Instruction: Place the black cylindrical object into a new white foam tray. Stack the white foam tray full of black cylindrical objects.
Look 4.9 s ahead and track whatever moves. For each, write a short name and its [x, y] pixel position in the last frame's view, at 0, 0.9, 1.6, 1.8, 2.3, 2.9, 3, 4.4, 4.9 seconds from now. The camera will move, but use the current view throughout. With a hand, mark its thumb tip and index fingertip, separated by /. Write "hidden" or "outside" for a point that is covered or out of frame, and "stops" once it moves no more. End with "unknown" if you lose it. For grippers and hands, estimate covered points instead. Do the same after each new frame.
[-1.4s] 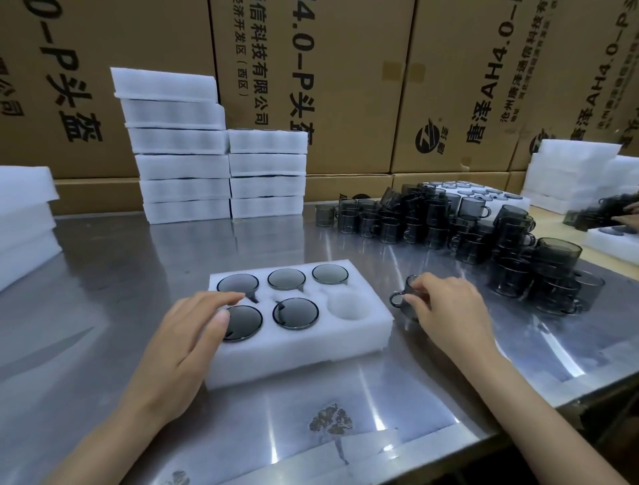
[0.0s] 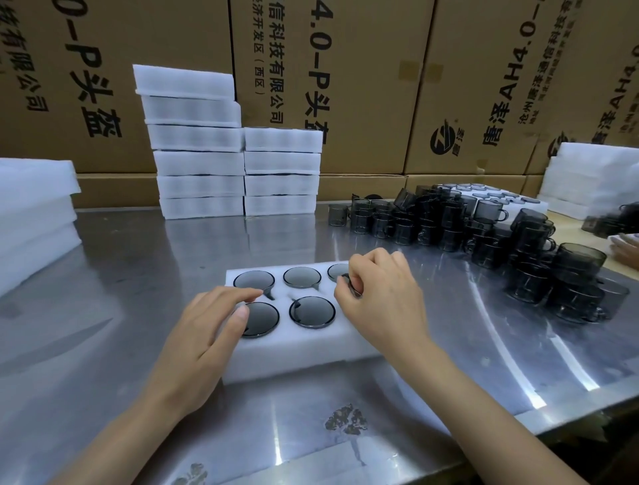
white foam tray filled with cups: [310, 315] [310, 315] [310, 315] [310, 315] [311, 303] [305, 201] [303, 189] [279, 114] [281, 115]
smoky black glass cup: [363, 290] [368, 295] [360, 305] [363, 304] [362, 300] [350, 198] [344, 184] hidden hidden
left hand: [243, 307]/[268, 295] [323, 332]/[331, 300] [357, 353]/[347, 316] [355, 357]/[346, 316] [265, 307]/[269, 287] [267, 203]/[247, 196] [254, 210]/[245, 202] [256, 244]/[251, 215] [257, 240]/[262, 227]
right hand: [347, 276]/[364, 290] [351, 307]/[355, 264] [365, 318]/[346, 281] [361, 320]/[345, 283] [381, 298]/[359, 316] [314, 212]/[306, 220] [312, 190]/[307, 202] [309, 121]/[318, 125] [317, 127]/[322, 140]

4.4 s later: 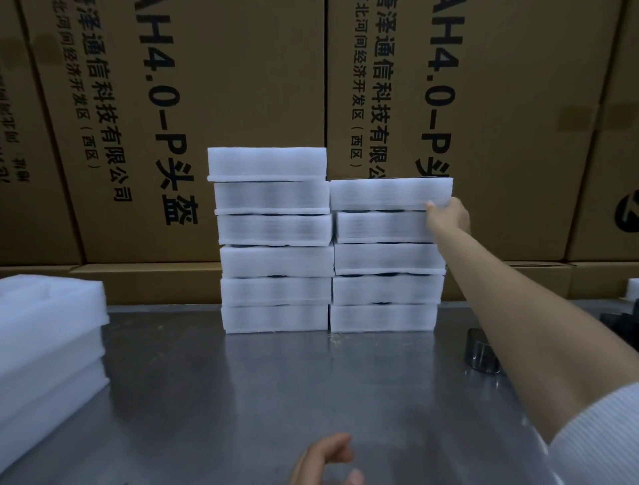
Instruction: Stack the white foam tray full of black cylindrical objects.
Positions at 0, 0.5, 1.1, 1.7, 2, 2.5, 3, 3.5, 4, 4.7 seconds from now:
white six-slot foam tray: [30, 315] [30, 315] [30, 315] [30, 315] [30, 315] outside outside hidden outside outside
left hand: outside/[361, 437] [367, 473]/[382, 462] [347, 448]/[356, 443] outside outside outside unknown
right hand: [432, 200]/[443, 204] [442, 206]/[447, 223] [392, 372]/[374, 378] outside outside outside outside outside outside outside

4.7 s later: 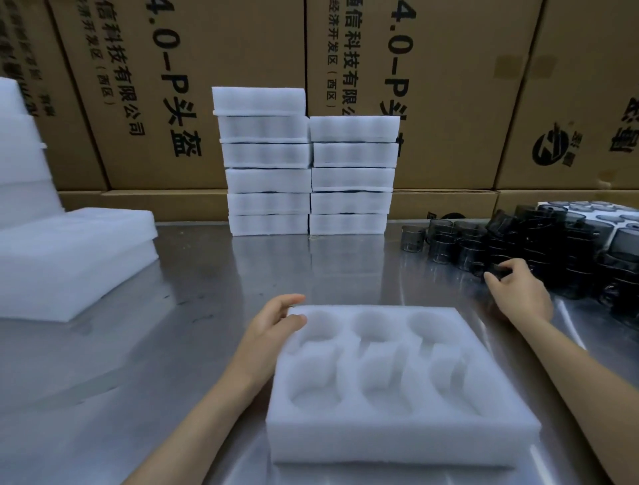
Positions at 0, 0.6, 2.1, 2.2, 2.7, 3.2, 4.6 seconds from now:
smoky black glass cup: [501, 277] [504, 310] [311, 322] [309, 326] [312, 328] stops
smoky black glass cup: [442, 249] [442, 249] [442, 249] [442, 249] [442, 249] [442, 249] [446, 267]
left hand: [303, 317]/[308, 299] [293, 315]/[305, 311] [285, 303]/[310, 307] [274, 292]/[299, 290] [287, 336]/[315, 337] [304, 325]/[312, 313] [296, 323]/[311, 326]
right hand: [488, 270]/[502, 267] [496, 297]/[509, 300] [312, 331]/[297, 276] [319, 320]/[308, 266] [331, 347]/[309, 311] [462, 285]/[452, 291] [438, 266]/[442, 272]

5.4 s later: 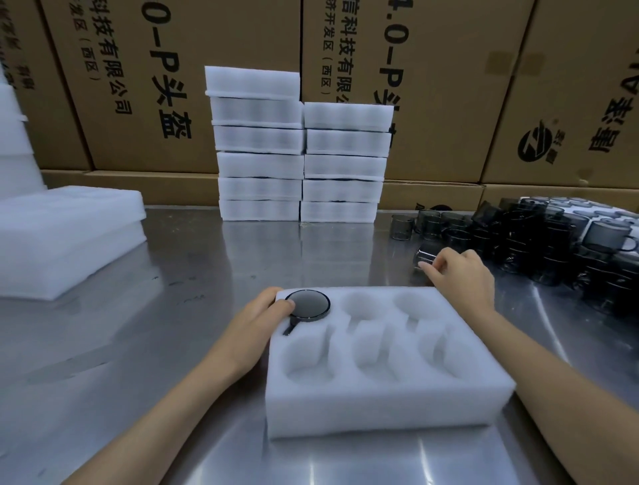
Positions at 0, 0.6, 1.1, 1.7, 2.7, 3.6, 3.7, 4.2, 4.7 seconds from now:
smoky black glass cup: [432, 262] [431, 278] [369, 283] [360, 295] [364, 307] stops
smoky black glass cup: hidden hidden hidden hidden [527, 265] [510, 257] [510, 257] [492, 283] [489, 320]
left hand: [289, 299]/[302, 303] [292, 298]/[300, 304] [289, 300]/[300, 305] [292, 300]/[301, 305] [339, 309]/[362, 296] [299, 311]/[310, 285] [304, 314]/[312, 285] [301, 308]/[310, 284] [299, 303]/[306, 282]
right hand: [422, 263]/[437, 272] [435, 278]/[429, 284] [383, 295]/[381, 294] [360, 303]/[356, 299] [383, 312]/[356, 284] [494, 264]/[492, 265] [493, 264]/[490, 265] [480, 286]/[474, 294] [496, 297]/[519, 319]

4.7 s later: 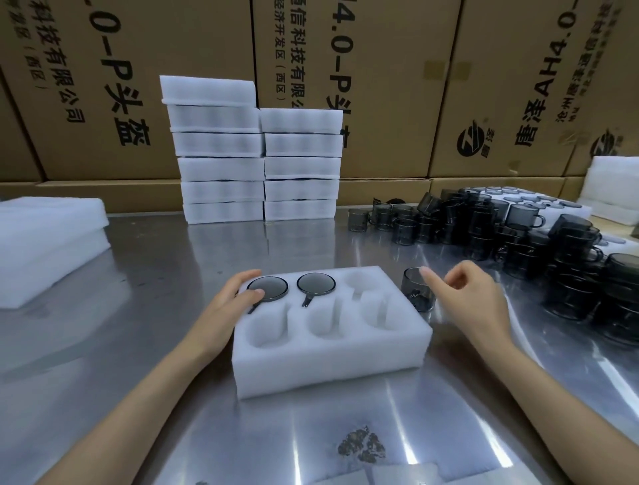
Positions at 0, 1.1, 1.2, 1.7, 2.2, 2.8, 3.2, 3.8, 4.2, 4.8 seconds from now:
smoky black glass cup: [419, 288] [363, 272] [363, 272] [362, 279] stops
smoky black glass cup: hidden hidden hidden hidden [575, 294] [575, 294] [575, 287] [574, 278] [466, 264] [273, 300]
left hand: [261, 288]/[266, 269] [261, 288]/[267, 270] [262, 288]/[268, 268] [344, 295]/[363, 267] [322, 273]/[333, 263] [241, 330]/[242, 303] [240, 334]/[248, 305] [244, 327]/[246, 295] [244, 323]/[243, 289] [243, 322]/[241, 285]
right hand: [424, 268]/[442, 285] [354, 273]/[363, 235] [353, 274]/[364, 232] [385, 279]/[359, 262] [424, 262]/[425, 243] [488, 288]/[522, 279] [539, 276]/[568, 257] [561, 273]/[562, 261] [441, 253]/[450, 243] [283, 265]/[303, 272]

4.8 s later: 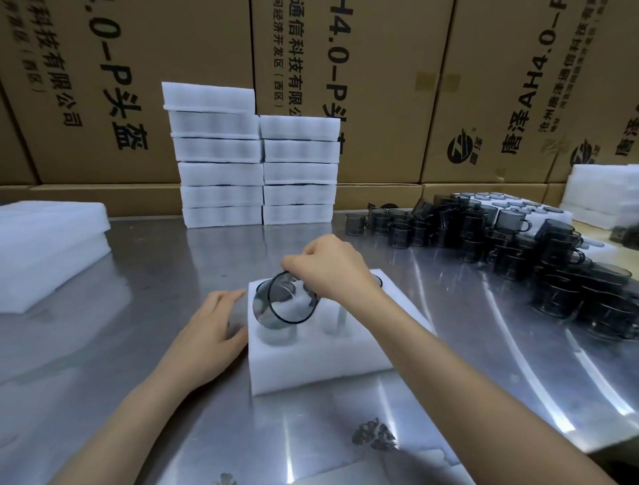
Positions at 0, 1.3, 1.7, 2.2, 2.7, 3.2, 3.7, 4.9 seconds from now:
smoky black glass cup: [286, 301] [281, 318] [279, 328] stops
smoky black glass cup: [555, 296] [555, 296] [555, 296] [555, 296] [552, 294] [477, 296] [346, 296] [341, 308]
left hand: [253, 323]/[249, 287] [274, 305]/[287, 280] [281, 328]/[282, 321] [251, 319]/[273, 295] [240, 323]/[256, 312] [251, 328]/[259, 312] [240, 328]/[254, 317] [239, 324]/[252, 310]
right hand: [294, 267]/[314, 274] [304, 308]/[284, 277] [299, 336]/[279, 304] [311, 321]/[302, 296] [526, 294]/[540, 273] [474, 287]/[471, 268] [328, 302]/[334, 276] [358, 289]/[342, 269]

